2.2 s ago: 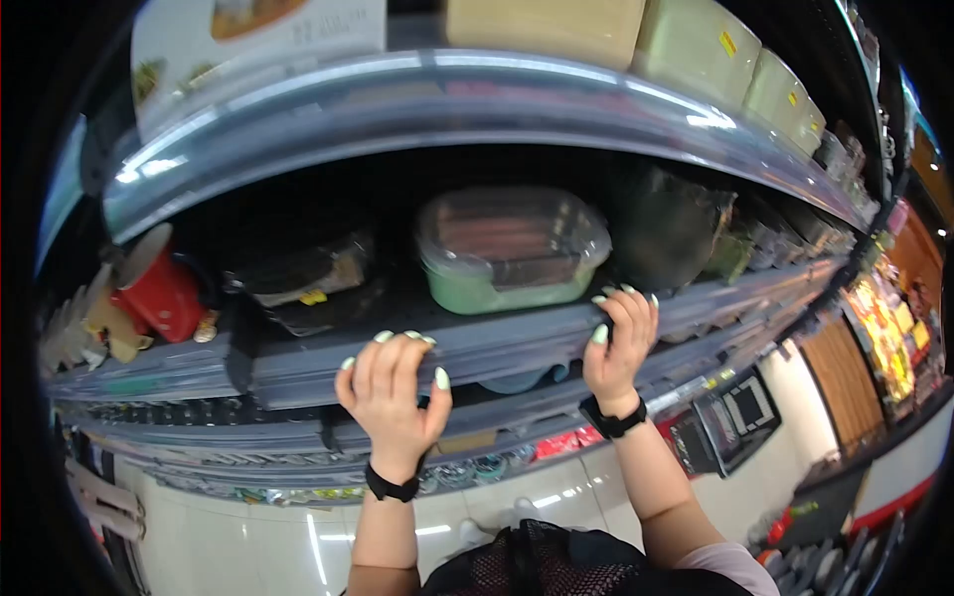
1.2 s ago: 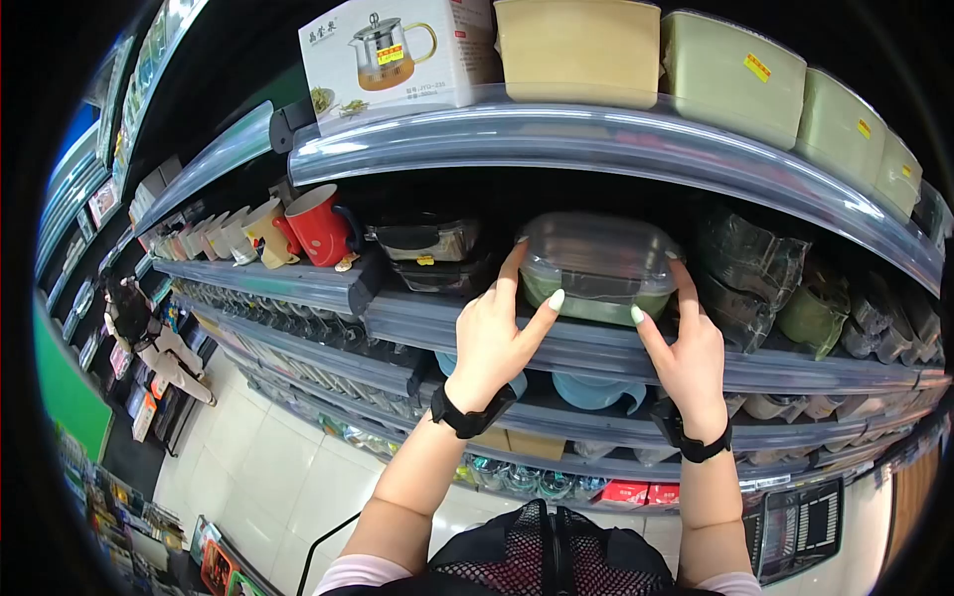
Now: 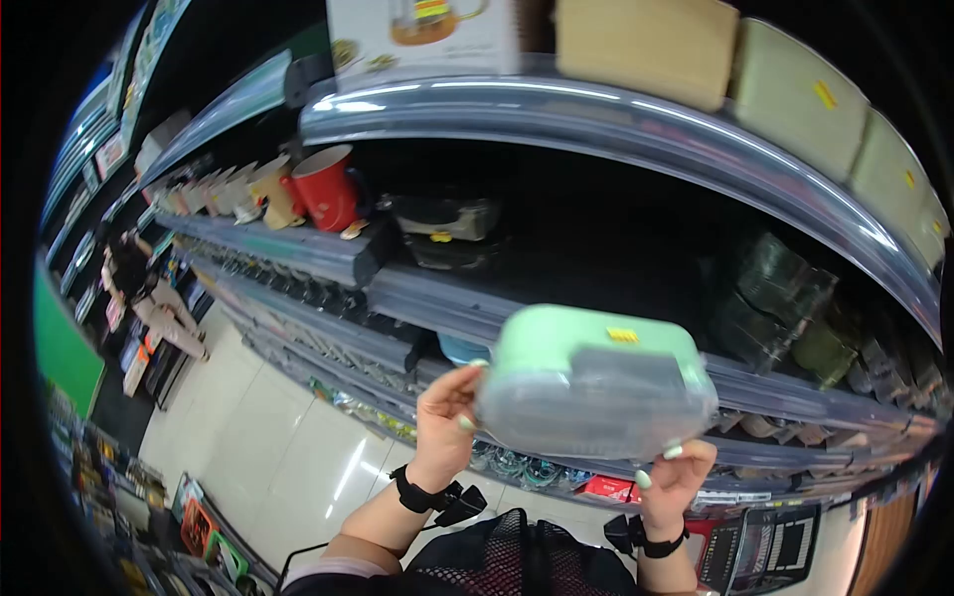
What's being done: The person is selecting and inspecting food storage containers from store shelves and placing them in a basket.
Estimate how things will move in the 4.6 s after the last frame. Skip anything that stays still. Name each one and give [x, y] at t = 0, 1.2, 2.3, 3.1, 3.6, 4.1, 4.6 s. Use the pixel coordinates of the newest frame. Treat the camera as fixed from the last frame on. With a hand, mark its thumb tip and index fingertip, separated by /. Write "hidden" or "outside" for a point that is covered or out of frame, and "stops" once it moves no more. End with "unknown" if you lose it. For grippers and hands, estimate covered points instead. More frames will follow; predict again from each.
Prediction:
green lunch box with clear lid: [595, 384] [592, 496] [748, 556] [719, 555] [731, 552] hidden hidden
left hand: [471, 418]/[470, 353] [531, 480]/[552, 457] [747, 524]/[750, 502] [732, 522]/[733, 500] [739, 526]/[741, 500] [702, 519]/[709, 489] [579, 499]/[581, 468]
right hand: [631, 479]/[675, 448] [639, 528]/[653, 496] [757, 562]/[742, 581] [719, 566]/[716, 573] [753, 558]/[744, 558] [800, 485]/[791, 492] [685, 449]/[693, 426]

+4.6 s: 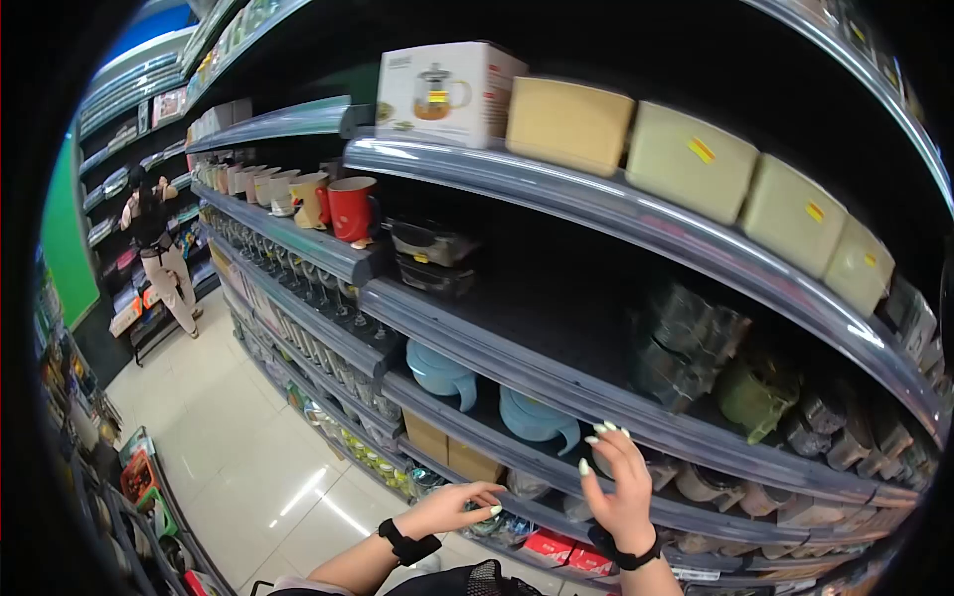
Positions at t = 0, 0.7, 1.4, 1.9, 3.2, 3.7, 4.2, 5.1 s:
square glass container with black lid: [432, 241] [432, 241] [432, 244] [421, 243] [423, 416] [456, 428] [559, 506] outside
left hand: [494, 509]/[502, 485] [354, 337]/[351, 308] [412, 250]/[413, 208] [407, 263]/[392, 220] [412, 396]/[402, 342] [421, 447]/[434, 349] [520, 508]/[559, 470] [685, 437]/[687, 415]
right hand: [589, 465]/[595, 442] [510, 361]/[522, 347] [510, 368]/[522, 348] [509, 367]/[520, 346] [428, 452]/[438, 421] [472, 457]/[493, 419] [572, 525]/[612, 498] outside

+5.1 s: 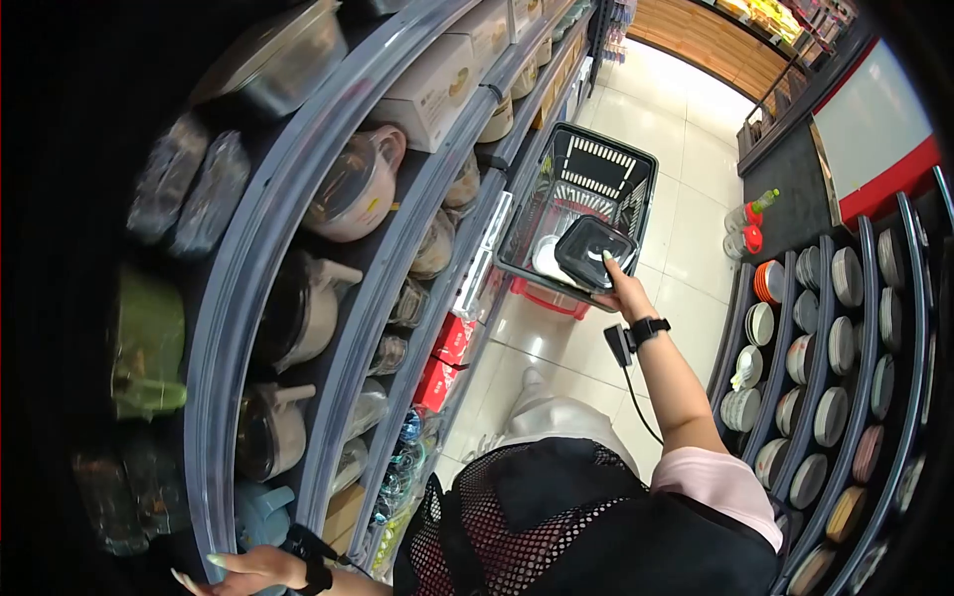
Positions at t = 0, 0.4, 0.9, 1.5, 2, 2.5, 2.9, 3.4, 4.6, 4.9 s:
square glass container with black lid: [595, 253] [579, 258] [562, 262] [571, 263] [564, 248] hidden hidden hidden hidden hidden
left hand: [203, 552]/[186, 576] [196, 531]/[171, 546] [198, 533]/[170, 548] [195, 529]/[168, 540] [199, 526]/[166, 537] [260, 552]/[205, 537] outside unknown
right hand: [606, 252]/[598, 274] [579, 251]/[585, 262] [564, 253]/[585, 270] [580, 266]/[586, 271] [557, 245]/[560, 239] [291, 524]/[267, 524] outside outside/[209, 592] outside/[211, 595] outside

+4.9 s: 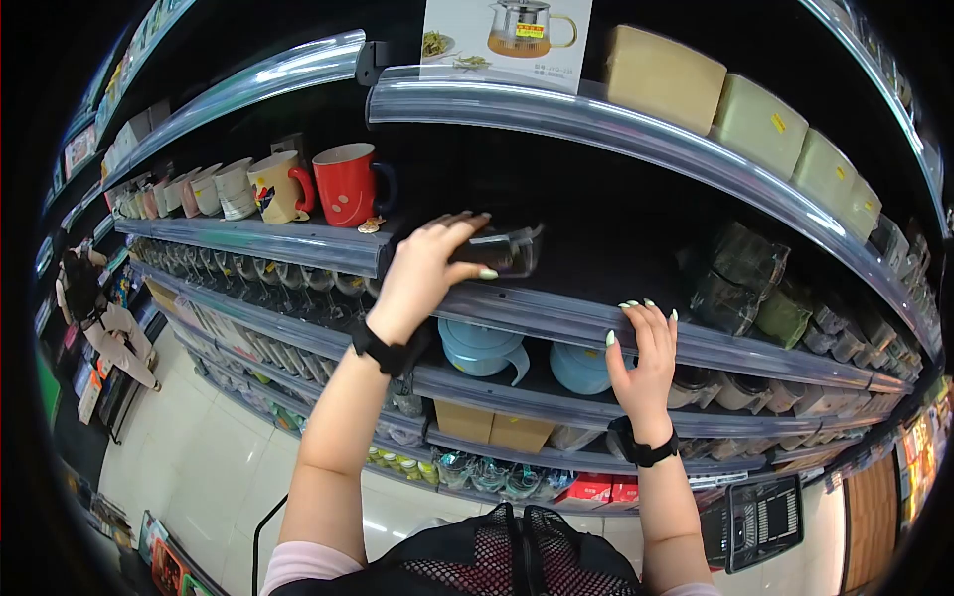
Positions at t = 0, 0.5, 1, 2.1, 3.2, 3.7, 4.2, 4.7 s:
square glass container with black lid: [495, 252] [575, 319] [532, 416] [524, 423] [527, 444] [546, 442] [580, 450] [631, 468]
left hand: [480, 257]/[479, 202] [515, 334]/[550, 328] [515, 432]/[498, 312] [506, 430]/[485, 357] [529, 442]/[510, 374] [492, 529]/[523, 379] [578, 480]/[567, 388] [642, 481]/[649, 413]
right hand: [617, 334]/[631, 305] [619, 375]/[604, 323] [561, 438]/[594, 380] [535, 435]/[560, 371] [559, 461]/[583, 407] [597, 419]/[562, 413] [667, 435]/[588, 472] [718, 463]/[651, 480]

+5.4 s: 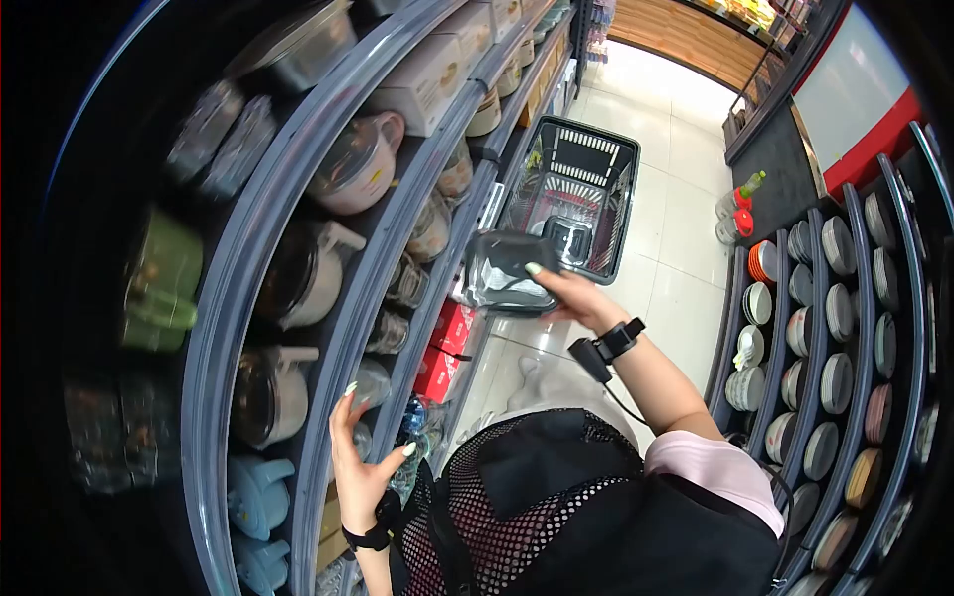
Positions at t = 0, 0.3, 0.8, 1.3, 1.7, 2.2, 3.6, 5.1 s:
square glass container with black lid: [511, 273] [578, 224] [567, 241] [567, 240] [565, 237] [558, 233] hidden hidden
round dark green plastic-wrapped container: [97, 432] [97, 432] [97, 432] [97, 432] [97, 432] [97, 432] [102, 444] outside
left hand: [413, 447]/[347, 389] [432, 362]/[406, 319] [424, 348]/[407, 321] [425, 344]/[407, 318] [429, 338]/[415, 310] [428, 347]/[408, 319] [379, 583]/[357, 574] outside
right hand: [532, 266]/[531, 278] [590, 215]/[597, 223] [571, 232]/[590, 246] [574, 229]/[594, 246] [570, 232]/[590, 247] [577, 223]/[595, 207] unknown

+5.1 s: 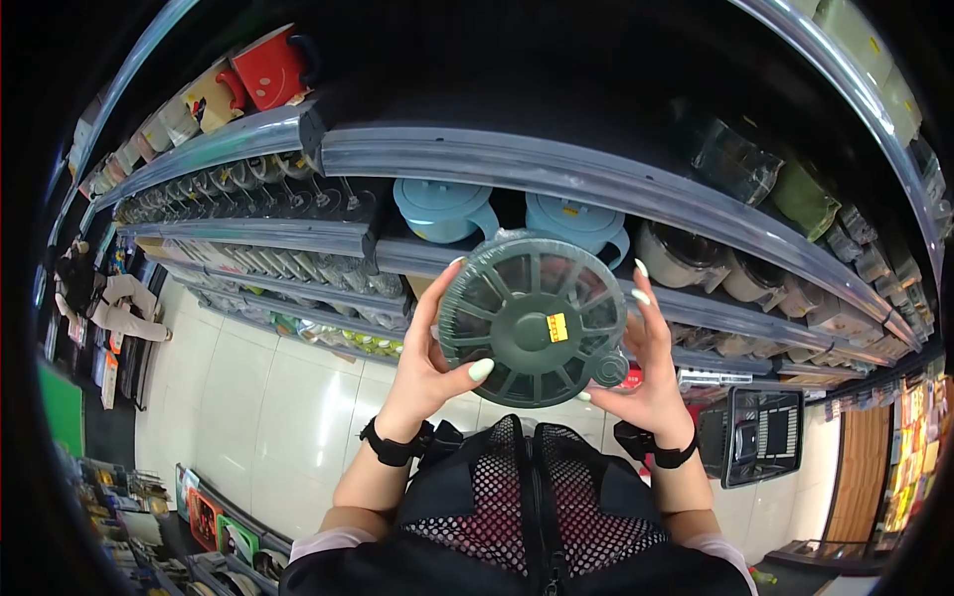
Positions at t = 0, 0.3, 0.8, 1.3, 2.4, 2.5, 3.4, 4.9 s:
round dark green plastic-wrapped container: [532, 322] [526, 319] [548, 321] [548, 314] [575, 324] [597, 327] [794, 357] [785, 422]
left hand: [494, 362]/[457, 264] [488, 368]/[448, 270] [507, 396]/[505, 329] [492, 399]/[460, 274] [520, 360]/[516, 296] [542, 360]/[541, 299] [789, 359]/[790, 314] [790, 393]/[792, 378]
right hand: [582, 384]/[634, 288] [582, 391]/[608, 290] [588, 362]/[609, 272] [636, 311]/[621, 326] [630, 392]/[665, 318] [651, 390]/[688, 323] [820, 389]/[823, 373] [797, 437]/[789, 440]

